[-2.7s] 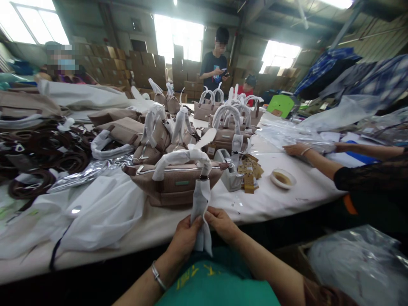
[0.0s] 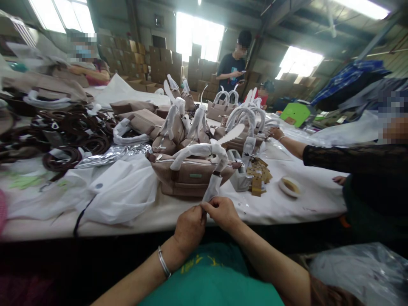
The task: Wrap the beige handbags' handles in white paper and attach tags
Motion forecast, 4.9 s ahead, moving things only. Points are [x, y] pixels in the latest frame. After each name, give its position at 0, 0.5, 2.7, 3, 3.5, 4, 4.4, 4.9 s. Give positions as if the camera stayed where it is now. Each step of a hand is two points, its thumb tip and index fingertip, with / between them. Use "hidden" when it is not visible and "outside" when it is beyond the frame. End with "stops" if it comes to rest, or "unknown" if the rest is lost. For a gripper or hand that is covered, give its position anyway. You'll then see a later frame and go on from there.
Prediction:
white wrapping paper sheet: [210, 194] [209, 192] [203, 210] stops
brown hang tag with string: hidden hidden [271, 180] hidden hidden hidden hidden [171, 194]
left hand: [202, 212]/[204, 215] [201, 209]/[204, 214] [175, 194]/[173, 194] [156, 162]/[158, 158] [169, 160]/[175, 154] [167, 161]/[170, 163] [165, 175]/[166, 180] [172, 178]/[169, 182]
right hand: [203, 203]/[206, 212] [206, 205]/[206, 211] [260, 140]/[258, 138] [208, 177]/[205, 183] [186, 163]/[183, 165] [179, 161]/[177, 165] [179, 178]/[177, 179] [174, 173]/[175, 169]

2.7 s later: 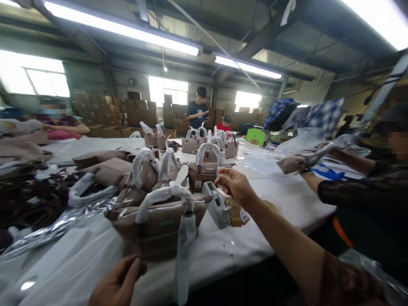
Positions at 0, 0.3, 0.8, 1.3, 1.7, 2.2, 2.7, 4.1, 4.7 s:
brown hang tag with string: [238, 214] hidden hidden hidden hidden [134, 266] [144, 276] [148, 246] [148, 253]
left hand: [142, 262]/[142, 260] [114, 229]/[119, 220] [133, 219]/[142, 208] [131, 220]/[136, 221] [127, 241]/[129, 246] [135, 242]/[134, 247] [136, 251]/[134, 257] [141, 235]/[146, 238] [134, 248]/[134, 255]
right hand: [219, 177]/[220, 174] [178, 227]/[177, 235] [155, 215]/[152, 219] [147, 214]/[146, 220] [146, 238]/[144, 240] [137, 235]/[140, 229] [148, 247]/[149, 244] [150, 228]/[144, 229] [148, 231]/[145, 235]

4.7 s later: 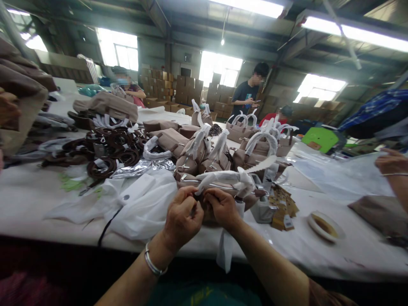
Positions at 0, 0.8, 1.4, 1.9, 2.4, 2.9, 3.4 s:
left hand: [198, 204]/[199, 209] [197, 198]/[205, 197] [200, 196]/[201, 200] [201, 196]/[201, 199] [201, 195]/[201, 200] [204, 194]/[205, 197] [204, 194]/[207, 196]

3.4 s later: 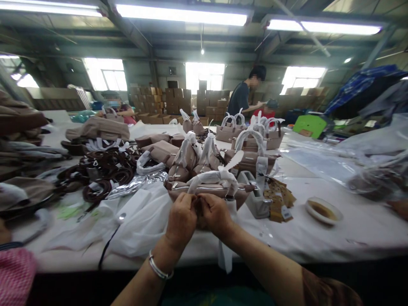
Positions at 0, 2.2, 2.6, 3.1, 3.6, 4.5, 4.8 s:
beige handbag with wrapped handles: [207, 196] [302, 169] [301, 173] stops
beige handbag with wrapped handles: [208, 162] [208, 162] [208, 162] [208, 162] [208, 172] [203, 196] [199, 207]
brown hang tag with string: [200, 219] [303, 174] [304, 181] stops
left hand: [193, 199]/[196, 201] [309, 141]/[306, 144] [306, 138]/[307, 131] [183, 113]/[178, 110] [210, 149]/[208, 152] [202, 172]/[199, 182] [201, 188]/[200, 186]
right hand: [201, 199]/[195, 200] outside/[393, 149] [300, 199]/[295, 196] unknown

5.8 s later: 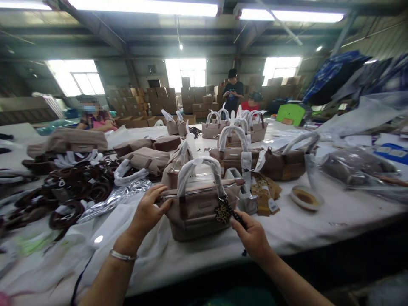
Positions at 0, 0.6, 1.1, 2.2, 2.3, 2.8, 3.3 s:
left hand: [169, 199]/[168, 189] [222, 212]/[219, 205] [233, 211]/[228, 211] [231, 218]/[231, 219] stops
right hand: [232, 220]/[230, 214] [237, 219]/[233, 227] [237, 220]/[232, 224] [229, 233]/[229, 242] [238, 223]/[235, 226] [233, 209]/[234, 215] [234, 211]/[229, 211]

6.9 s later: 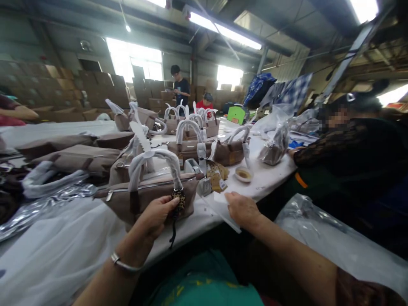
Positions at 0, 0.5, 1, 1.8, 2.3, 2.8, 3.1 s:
white wrapping paper sheet: [221, 210] [209, 222] [203, 210] [202, 208] [205, 220] [188, 220] [187, 216]
right hand: [229, 204]/[226, 202] [200, 208]/[203, 212] [194, 204]/[196, 206] [216, 205]/[206, 200] [211, 204]/[206, 201] [186, 200]/[182, 200] [187, 197]/[181, 198]

